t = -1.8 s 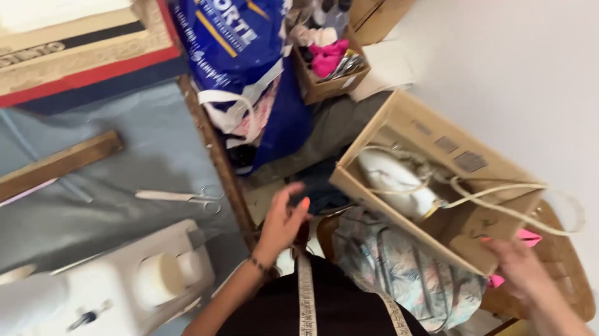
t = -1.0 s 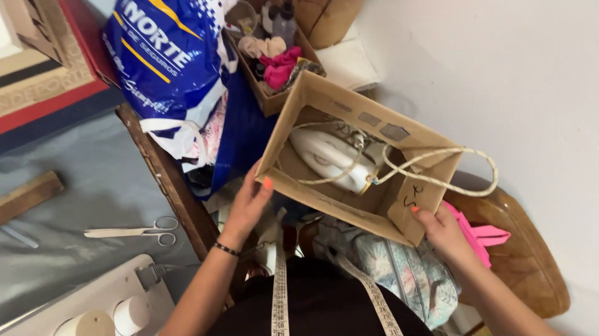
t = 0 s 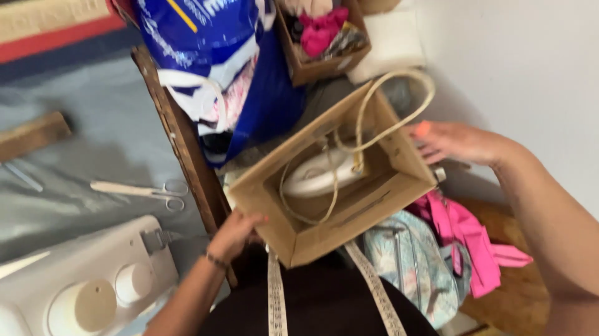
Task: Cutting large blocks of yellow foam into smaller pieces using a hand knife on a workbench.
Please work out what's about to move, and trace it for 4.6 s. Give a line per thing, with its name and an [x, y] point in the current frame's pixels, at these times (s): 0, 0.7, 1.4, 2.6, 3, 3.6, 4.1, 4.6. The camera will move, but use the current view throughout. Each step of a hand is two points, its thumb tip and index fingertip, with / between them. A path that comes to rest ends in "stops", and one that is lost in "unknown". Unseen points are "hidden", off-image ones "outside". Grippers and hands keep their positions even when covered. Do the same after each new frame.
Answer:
cardboard box with a white iron: [329, 175] [302, 204] [296, 180] outside [318, 46] stops
cardboard box of scrunchies and bottles: [323, 33] [320, 18] [464, 117] hidden [393, 68] outside outside outside
left hand: [268, 217]/[264, 208] [253, 246]/[248, 241] [256, 234]/[251, 227] [328, 31]/[326, 49] [273, 60]/[266, 42] outside outside [361, 160]/[344, 99]
right hand: [421, 128]/[397, 132] [330, 66]/[332, 63] [480, 183]/[478, 171] unknown

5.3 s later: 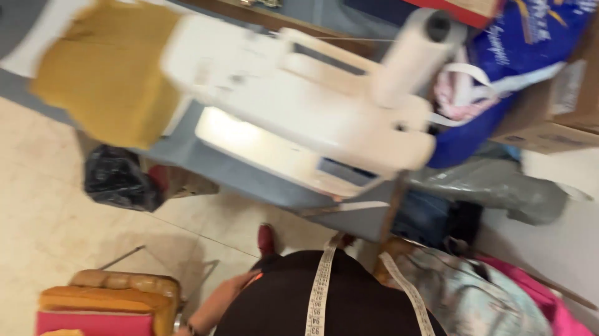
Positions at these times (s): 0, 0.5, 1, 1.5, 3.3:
left hand: [263, 277]/[265, 285] [113, 268]/[126, 278] [181, 308]/[183, 317] [156, 263]/[155, 258] unknown
right hand: [379, 276]/[375, 274] [349, 272]/[353, 263] [331, 302]/[332, 299] [315, 246]/[319, 244] [316, 203]/[330, 205]

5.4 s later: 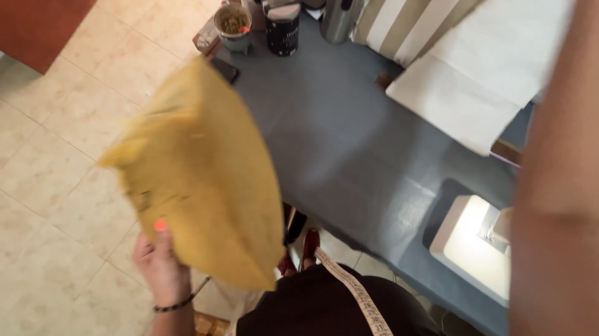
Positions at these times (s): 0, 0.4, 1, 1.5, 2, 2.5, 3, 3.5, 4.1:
large yellow foam block: [201, 177] [315, 114] [366, 154] [348, 150] [348, 152] [351, 154] stops
knife with a white handle: hidden [414, 128] [412, 259] [333, 142] [338, 123] [335, 119] [332, 125] [331, 126] [323, 127]
white fabric sheet: [482, 75] [457, 85] stops
left hand: [163, 227]/[166, 223] [271, 130]/[256, 110] [314, 127]/[334, 121] [330, 158]/[321, 127] [334, 157]/[321, 135] [333, 159]/[320, 138] [333, 157]/[323, 138] [337, 157]/[327, 140] [328, 151]/[322, 143]
right hand: outside [413, 125]/[391, 122] [404, 273]/[412, 249] [332, 163]/[329, 147] [337, 136]/[336, 129] [327, 128]/[329, 124] [324, 131]/[327, 129] [331, 134]/[331, 134] [325, 135]/[327, 134]

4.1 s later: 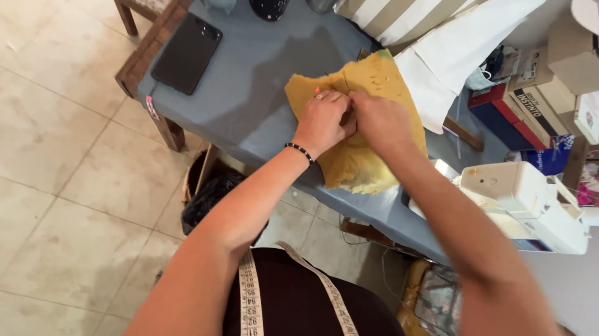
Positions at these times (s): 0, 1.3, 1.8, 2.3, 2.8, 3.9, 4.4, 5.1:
large yellow foam block: [359, 121] [369, 128] [356, 121] [361, 123] [366, 121] [368, 118] [368, 117] [369, 109]
knife with a white handle: [348, 97] [417, 144] [363, 107] [335, 89] [351, 98] [370, 114] [372, 132] [369, 131]
left hand: [354, 121]/[348, 113] [360, 87]/[340, 69] [334, 88]/[321, 67] [339, 103]/[330, 107] [346, 105]/[334, 105] [355, 136]/[364, 119] [348, 125]/[349, 128] [350, 127]/[346, 130]
right hand: [363, 106]/[360, 104] [428, 189]/[421, 150] [385, 133]/[372, 112] [343, 103]/[346, 104] [362, 113]/[358, 108] [396, 130]/[389, 130] [398, 169]/[380, 142] [388, 166]/[376, 142]

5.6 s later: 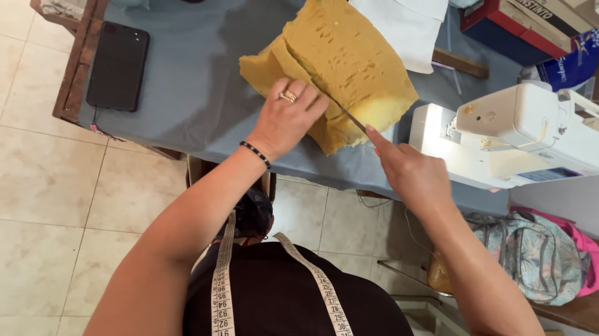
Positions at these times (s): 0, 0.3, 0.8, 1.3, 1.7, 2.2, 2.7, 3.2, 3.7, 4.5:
large yellow foam block: [333, 73] [333, 74] [329, 68] [327, 72] [334, 67] [344, 65] [345, 69] [346, 74] [334, 58] [320, 81]
knife with a white handle: [359, 125] [368, 129] [311, 85] [335, 103] [341, 107] [343, 104] [362, 129] [359, 131] [348, 117] [337, 49]
left hand: [321, 100]/[323, 101] [316, 96]/[318, 99] [314, 95]/[308, 107] [313, 94]/[310, 106] [314, 96]/[308, 105] [334, 101]/[333, 99] [327, 111]/[329, 107] [323, 111]/[327, 111] [315, 105]/[323, 110] [310, 89]/[291, 109]
right hand: [386, 154]/[368, 135] [397, 157]/[379, 139] [344, 109]/[320, 92] [380, 129]/[348, 113] [382, 134]/[357, 120] [357, 125]/[348, 110] [386, 158]/[372, 142] [385, 153]/[367, 137] [369, 146]/[356, 128] [343, 67]/[345, 69]

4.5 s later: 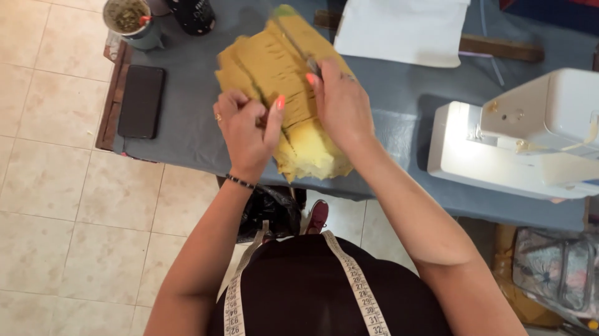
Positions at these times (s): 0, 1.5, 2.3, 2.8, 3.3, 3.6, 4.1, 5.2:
large yellow foam block: [292, 95] [274, 115] [283, 111] [287, 112] [286, 110] [290, 105] [288, 108] [298, 106]
knife with a white handle: [309, 62] [265, 131] [261, 118] [278, 137] [268, 137] [277, 141] [302, 179] [285, 133]
left hand: [280, 105]/[264, 126] [256, 132]/[246, 102] [258, 124]/[253, 102] [259, 129]/[256, 96] [255, 132]/[256, 102] [259, 130]/[259, 101] [293, 133]/[276, 120] [280, 157]/[284, 114]
right hand: [316, 79]/[322, 79] [294, 140]/[279, 139] [280, 128]/[279, 125] [297, 145]/[292, 141] [278, 143]/[287, 141] [293, 157]/[297, 152] [333, 199]/[312, 188] [319, 159]/[300, 151]

